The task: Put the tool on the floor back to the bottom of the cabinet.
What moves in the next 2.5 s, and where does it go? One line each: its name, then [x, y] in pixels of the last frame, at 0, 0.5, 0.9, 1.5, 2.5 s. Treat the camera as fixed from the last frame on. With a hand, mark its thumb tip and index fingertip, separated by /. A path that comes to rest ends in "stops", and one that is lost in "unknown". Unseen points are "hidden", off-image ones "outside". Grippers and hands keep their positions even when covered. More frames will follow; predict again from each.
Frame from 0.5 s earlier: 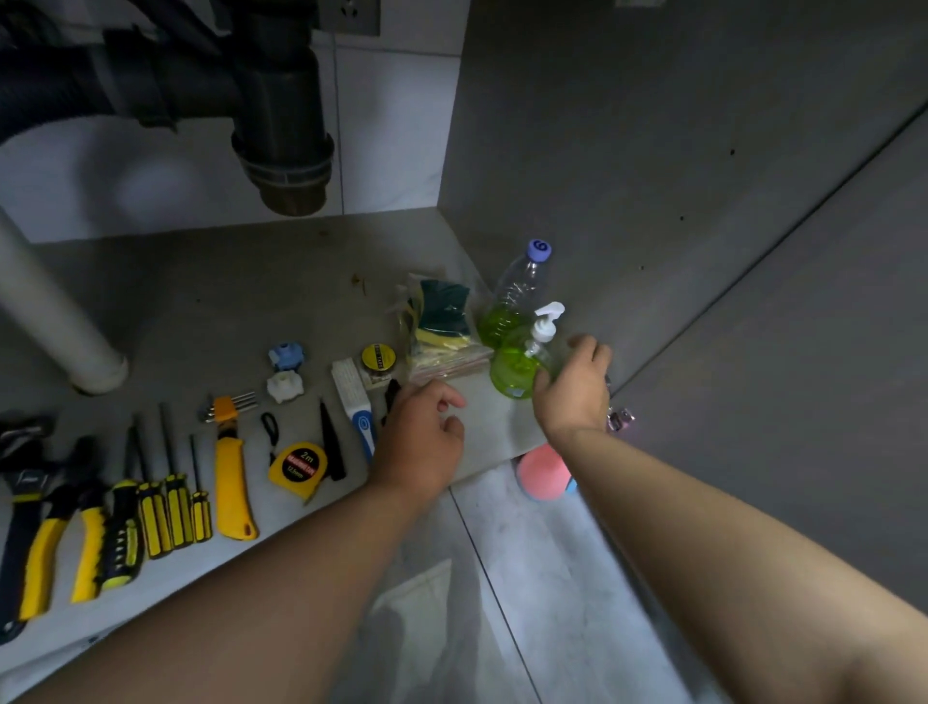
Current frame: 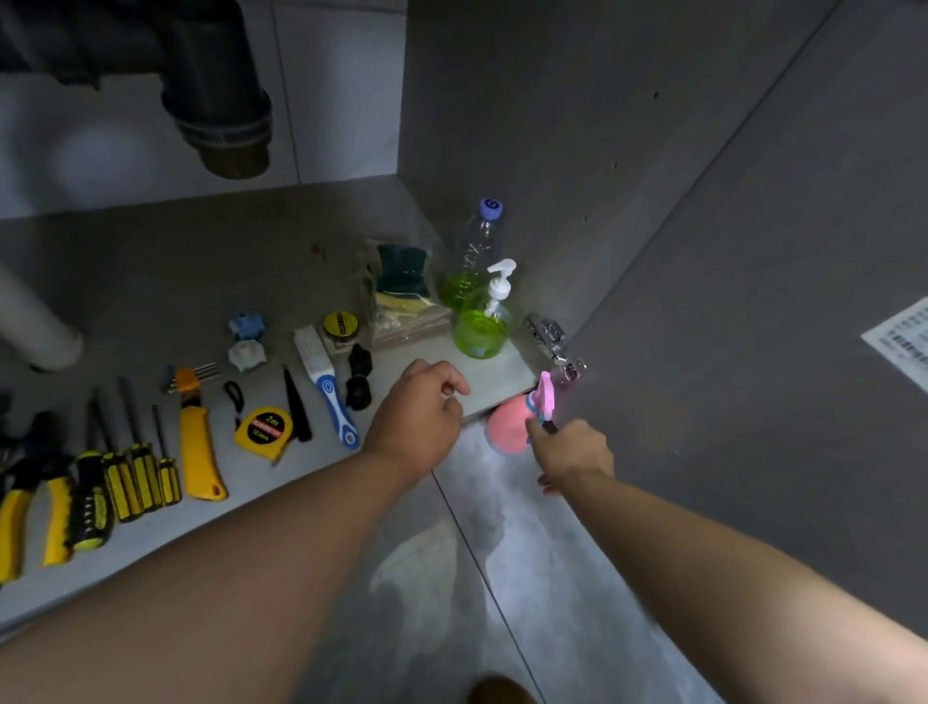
pink spray bottle: [513, 422] [479, 442] [450, 428] [428, 376] [433, 346]
left hand: [443, 401]/[466, 393] [461, 439]/[449, 387] [455, 438]/[443, 391] [459, 407]/[422, 358] [369, 409]/[374, 384]
right hand: [530, 416]/[552, 445] [534, 391]/[537, 402] [513, 361]/[506, 367] [471, 360]/[497, 348] [423, 370]/[466, 347]

